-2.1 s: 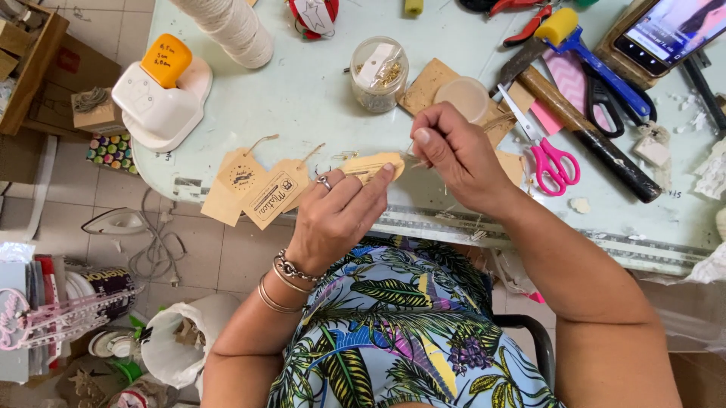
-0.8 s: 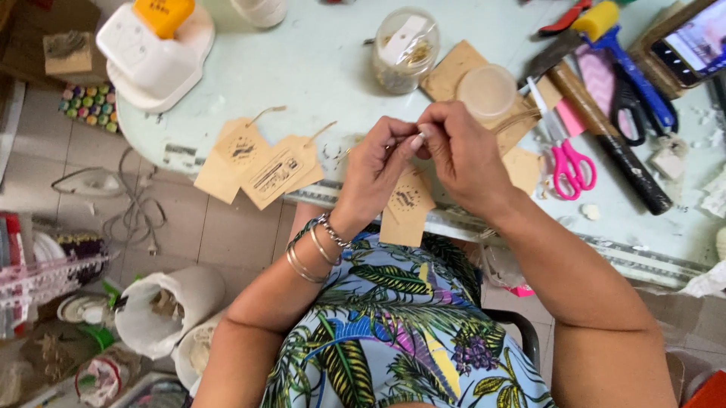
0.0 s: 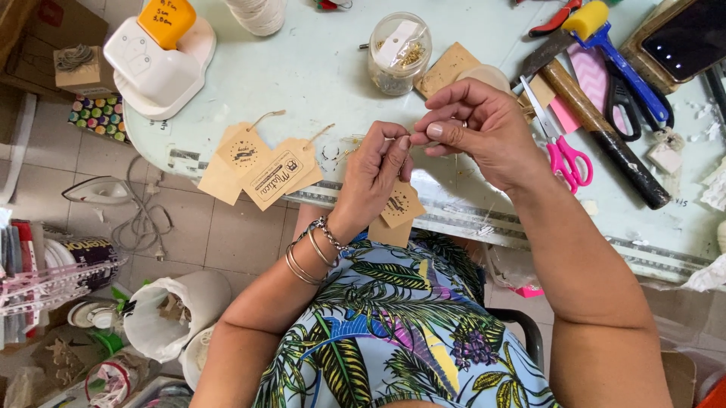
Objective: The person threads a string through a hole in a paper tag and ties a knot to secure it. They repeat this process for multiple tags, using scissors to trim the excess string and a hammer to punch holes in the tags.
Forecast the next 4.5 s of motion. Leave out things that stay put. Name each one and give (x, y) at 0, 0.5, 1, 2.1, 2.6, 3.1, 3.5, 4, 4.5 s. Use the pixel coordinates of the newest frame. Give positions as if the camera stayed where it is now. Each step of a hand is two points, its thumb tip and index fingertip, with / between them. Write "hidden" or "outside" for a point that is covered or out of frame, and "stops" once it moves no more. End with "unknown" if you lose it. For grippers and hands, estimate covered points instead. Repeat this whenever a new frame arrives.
printed kraft paper tags on a twine loop: (396, 211) (397, 206) (393, 211) (398, 201) (396, 191) (399, 191) (408, 199) (411, 196) (401, 198)
left hand: (402, 140)/(410, 143) (407, 140)/(415, 145) (411, 147)/(418, 151) (411, 164)/(419, 153) (393, 146)/(403, 137) (397, 143)/(401, 131) (402, 146)/(413, 143) (400, 147)/(403, 149) (412, 161)/(410, 153)
right hand: (427, 133)/(429, 105) (414, 138)/(423, 108) (411, 144)/(408, 115) (424, 123)/(425, 128) (411, 133)/(417, 134) (408, 133)/(418, 137) (420, 145)/(419, 147) (430, 149)/(438, 147) (418, 154)/(422, 150)

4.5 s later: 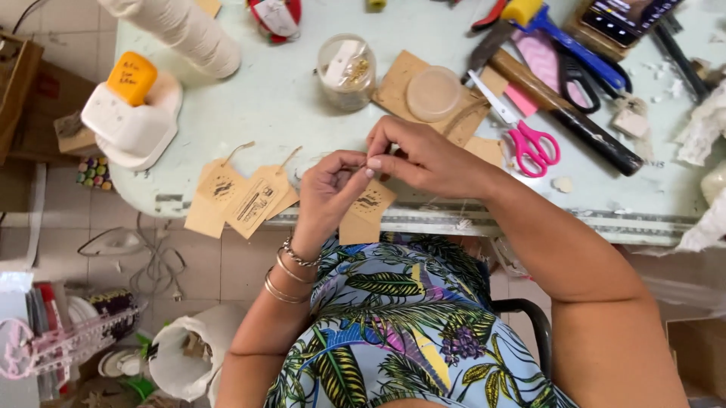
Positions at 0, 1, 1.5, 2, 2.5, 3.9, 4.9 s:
left hand: (371, 173)/(370, 165) (360, 166)/(362, 164) (359, 162)/(362, 157) (360, 167)/(363, 168) (364, 169)/(367, 170) (363, 170)/(366, 171) (355, 160)/(356, 157)
right hand: (370, 167)/(375, 162) (365, 162)/(372, 160) (371, 169)/(376, 156) outside outside outside (363, 163)/(365, 161)

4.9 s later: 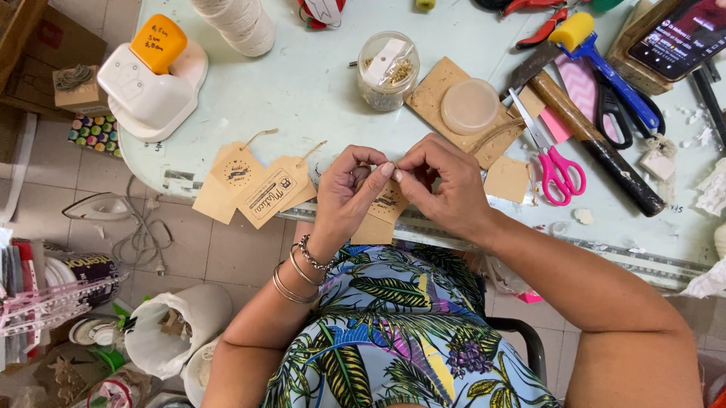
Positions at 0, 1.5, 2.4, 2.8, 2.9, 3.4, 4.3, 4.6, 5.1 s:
right hand: (396, 171)/(398, 169) (406, 160)/(401, 160) stops

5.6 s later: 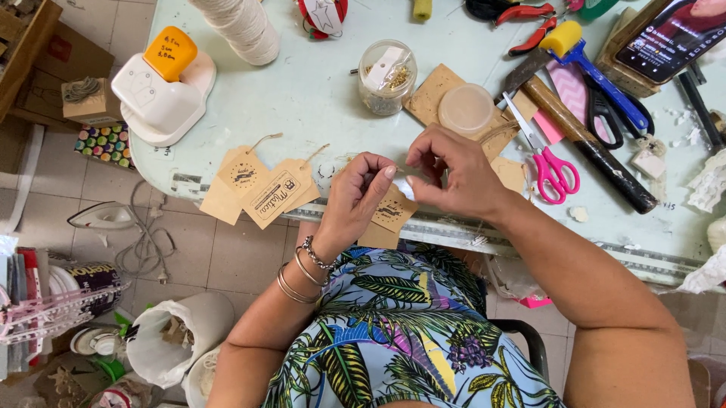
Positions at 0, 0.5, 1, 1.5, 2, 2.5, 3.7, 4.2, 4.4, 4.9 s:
printed kraft paper tags on a twine loop: (387, 215) (387, 217) (387, 218) (387, 217) (387, 217) (399, 217) (232, 139) stops
left hand: (388, 170)/(393, 174) (389, 169)/(393, 172) (386, 166)/(391, 169) (391, 168)/(393, 171) (389, 171)/(394, 173) (405, 192)/(404, 173) (289, 167)/(290, 145) (353, 184)/(376, 155) (365, 188)/(380, 153) (375, 198)/(381, 154)
right hand: (405, 174)/(411, 164) (405, 162)/(404, 165) (414, 161)/(417, 167) (397, 171)/(397, 161) (411, 169)/(413, 169) (428, 158)/(426, 153) (437, 151)/(443, 147) (389, 190)/(385, 183) (382, 193)/(377, 183) (400, 169)/(396, 165)

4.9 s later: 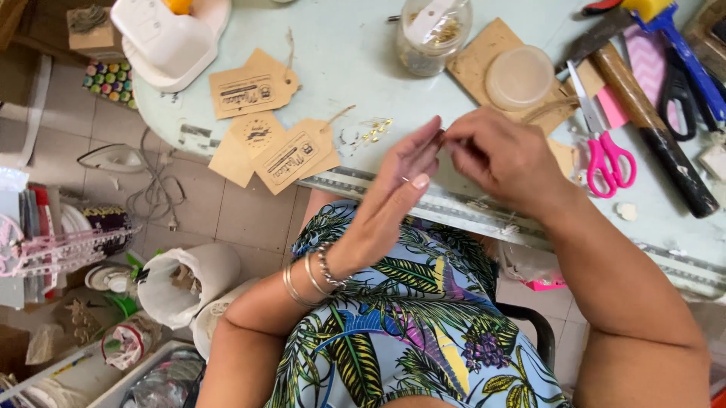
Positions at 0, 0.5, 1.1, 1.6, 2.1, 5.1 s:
short strand of jute twine: hidden (486, 140) (474, 142) (568, 83) hidden hidden
left hand: (424, 178)/(433, 125) (419, 160)/(419, 150) (449, 162)/(451, 143) (463, 148)/(462, 141) (469, 143)/(457, 138) (467, 146)/(463, 134)
right hand: (449, 144)/(445, 138) (548, 95)/(548, 91) (493, 137)/(488, 130) (547, 85)/(566, 72) outside outside

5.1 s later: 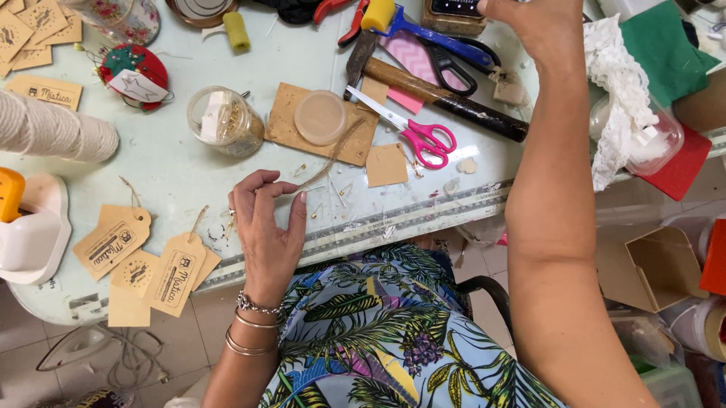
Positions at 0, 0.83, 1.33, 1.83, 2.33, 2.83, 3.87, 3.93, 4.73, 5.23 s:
small blank kraft paper tag: (386, 165) (386, 165) (386, 165) (403, 182) (240, 226) (306, 240) (310, 258) (307, 262) stops
short strand of jute twine: hidden hidden hidden hidden (351, 148) (281, 211) (299, 225) (297, 226) (297, 216) (298, 219)
left hand: (301, 195)/(292, 188) (341, 210)/(337, 202) (412, 193)/(389, 148) (416, 190)/(406, 163) (232, 231)/(221, 220) (289, 229)/(302, 241) (305, 234)/(303, 223) (303, 231)/(295, 219) (293, 225)/(297, 219) (291, 226)/(297, 225)
right hand: (483, 10)/outside (466, 44)/(468, 51) (410, 49)/(429, 64) (418, 28)/(430, 55) (356, 150)/(356, 135) (353, 172)/(343, 157) (296, 222)/(287, 219) (296, 225)/(285, 220) (301, 212)/(301, 208) (299, 215)/(303, 215)

